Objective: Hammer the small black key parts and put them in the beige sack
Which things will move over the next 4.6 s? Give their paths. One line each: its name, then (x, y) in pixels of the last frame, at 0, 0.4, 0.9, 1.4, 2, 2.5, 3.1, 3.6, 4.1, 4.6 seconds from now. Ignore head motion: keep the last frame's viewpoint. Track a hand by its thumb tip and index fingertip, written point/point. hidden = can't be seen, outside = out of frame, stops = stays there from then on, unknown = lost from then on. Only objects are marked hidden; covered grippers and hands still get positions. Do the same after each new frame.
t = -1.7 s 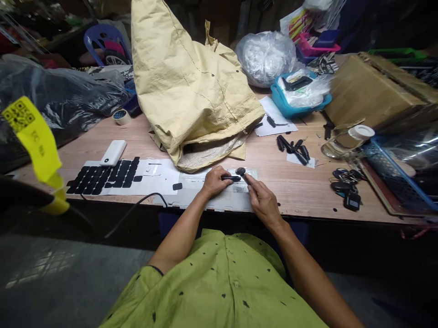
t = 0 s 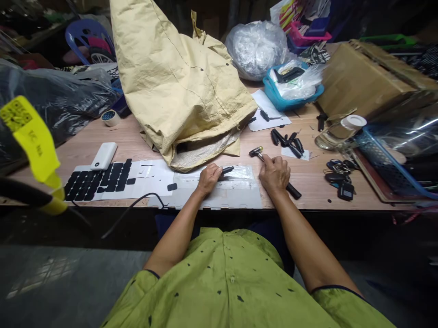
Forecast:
small hammer with black handle: (263, 159) (263, 158) (263, 157) (262, 159) (262, 159) (261, 159) (236, 178) (240, 175) (262, 157) (263, 158)
small black key part: (227, 170) (232, 220) hidden hidden hidden hidden hidden hidden hidden hidden
small black key part: hidden hidden hidden hidden (208, 155) (228, 174) (224, 174) (228, 174) stops
left hand: (221, 167)/(219, 178) (229, 218)/(228, 218) (219, 223)/(220, 217) (188, 145)/(187, 147) (206, 160)/(206, 158) (224, 178)/(225, 174) (226, 177)/(228, 173) (227, 177)/(229, 173) (227, 172)/(227, 173) (221, 167)/(219, 178)
right hand: (263, 164)/(261, 156) (262, 163)/(261, 155) (263, 163)/(262, 155) (263, 164)/(261, 156) (262, 165)/(261, 156) (263, 163)/(259, 156) (240, 185)/(232, 173) (243, 185)/(236, 171) (263, 163)/(259, 155) (263, 161)/(261, 155)

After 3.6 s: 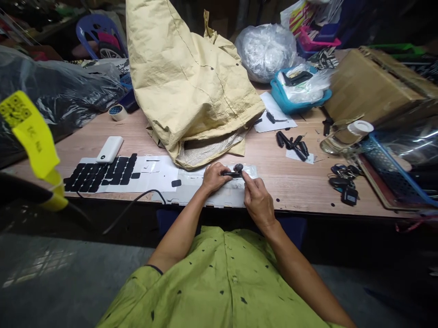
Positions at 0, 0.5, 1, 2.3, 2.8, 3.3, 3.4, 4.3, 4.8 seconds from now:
small hammer with black handle: (243, 176) (265, 159) (266, 161) (265, 160) (265, 162) (264, 162) (264, 163) (264, 162) (268, 160)
left hand: (230, 177)/(231, 173) (230, 173)/(230, 173) (224, 167)/(222, 178) (208, 150)/(208, 149) (186, 134)/(178, 127) (191, 138)/(189, 138) (195, 140)/(194, 142) (226, 179)/(230, 171) (227, 177)/(228, 172)
right hand: (246, 186)/(239, 172) (266, 165)/(262, 157) (266, 164)/(265, 157) (265, 165)/(264, 157) (265, 167)/(264, 158) (263, 168)/(263, 158) (263, 168)/(263, 158) (264, 166)/(263, 157) (268, 166)/(265, 156)

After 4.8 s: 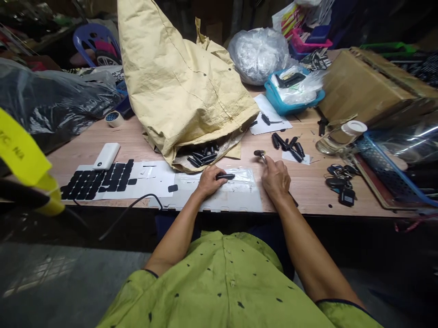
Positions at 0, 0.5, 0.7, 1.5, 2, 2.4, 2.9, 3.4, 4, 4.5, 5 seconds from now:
small hammer with black handle: (265, 161) (237, 179) (236, 178) (263, 163) (263, 162) (264, 162) (263, 161) (263, 162) (263, 162) (265, 160) (240, 177)
small black key part: (226, 177) (224, 176) (224, 175) (229, 173) (227, 173) (238, 213) hidden hidden hidden hidden hidden
small black key part: hidden hidden hidden hidden hidden hidden hidden (207, 155) (231, 173) stops
left hand: (225, 179)/(226, 174) (227, 179)/(229, 175) (228, 178)/(229, 175) (226, 173)/(227, 176) (222, 170)/(221, 180) (233, 213)/(234, 212) (220, 235)/(225, 225) (207, 157)/(208, 155) (224, 172)/(226, 173) (227, 177)/(228, 173) (229, 177)/(230, 174)
right hand: (266, 167)/(263, 158) (241, 187)/(233, 175) (240, 187)/(232, 175) (264, 167)/(260, 160) (264, 165)/(261, 159) (263, 166)/(260, 158) (263, 166)/(260, 158) (263, 167)/(260, 158) (262, 167)/(260, 158) (266, 168)/(261, 158) (243, 185)/(235, 175)

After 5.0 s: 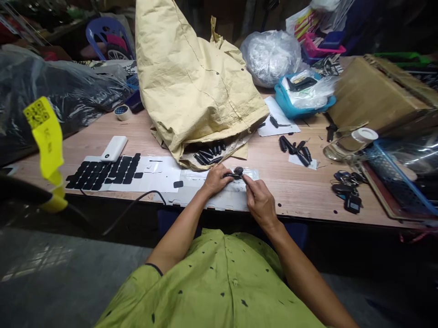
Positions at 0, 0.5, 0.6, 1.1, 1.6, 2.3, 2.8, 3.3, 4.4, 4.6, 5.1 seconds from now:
small hammer with black handle: (244, 178) (244, 179) (246, 179) (269, 165) (269, 165) (268, 164) (268, 165) (268, 164) (246, 178) (249, 178) (270, 164)
small black key part: (233, 176) (230, 175) (233, 176) (236, 173) (240, 219) hidden hidden hidden hidden hidden hidden
small black key part: hidden hidden hidden hidden hidden hidden (214, 157) (232, 177) (233, 176) (233, 177) (233, 173)
left hand: (232, 177)/(233, 175) (231, 177)/(233, 175) (231, 177)/(232, 175) (229, 170)/(228, 177) (230, 216)/(234, 214) (232, 200)/(234, 199) (214, 161)/(214, 159) (230, 180)/(231, 176) (230, 179)/(233, 176) (231, 179)/(233, 176) (228, 170)/(227, 179)
right hand: (246, 186)/(239, 175) (248, 187)/(241, 176) (250, 186)/(243, 175) (271, 168)/(266, 162) (269, 169)/(266, 161) (268, 169)/(265, 161) (268, 169)/(264, 160) (268, 168)/(265, 161) (250, 186)/(242, 175) (254, 184)/(245, 174) (270, 167)/(266, 162)

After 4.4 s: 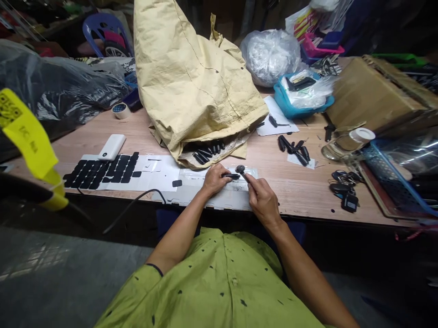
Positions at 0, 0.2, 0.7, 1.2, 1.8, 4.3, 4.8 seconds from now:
small hammer with black handle: (246, 178) (248, 178) (269, 163) (269, 160) stops
small black key part: (232, 176) (233, 176) (232, 172) (230, 167) hidden hidden hidden
left hand: (230, 178)/(232, 175) (230, 178)/(232, 175) (228, 169)/(227, 178) (225, 162)/(224, 175) (217, 216)/(217, 214) unknown
right hand: (249, 185)/(241, 175) (253, 184)/(244, 174) (270, 167)/(266, 161) (268, 166)/(267, 158) (270, 163)/(267, 155) stops

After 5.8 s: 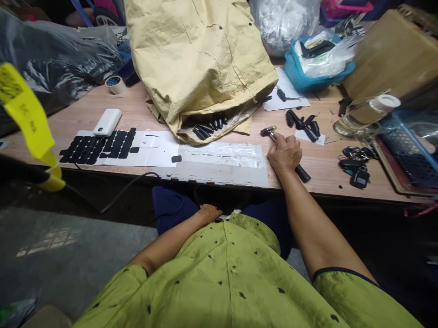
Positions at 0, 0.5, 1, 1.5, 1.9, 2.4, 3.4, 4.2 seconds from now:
small hammer with black handle: (274, 139) (273, 140) (272, 141) (272, 142) (250, 155) (244, 157) (276, 144) (276, 143)
small black key part: hidden hidden (202, 131) (233, 154) (235, 154) (233, 153) (235, 149) hidden
left hand: (217, 221)/(221, 216) (238, 191)/(241, 190) (200, 137)/(195, 138) (230, 157)/(232, 152) (234, 158)/(234, 153) (237, 157)/(237, 155) (230, 150)/(233, 158) (222, 203)/(226, 197)
right hand: (273, 145)/(272, 135) (274, 145)/(272, 136) (272, 146)/(271, 137) (275, 145)/(271, 137) (253, 161)/(246, 150) (248, 164)/(240, 153) (277, 148)/(274, 141) (277, 149)/(274, 140)

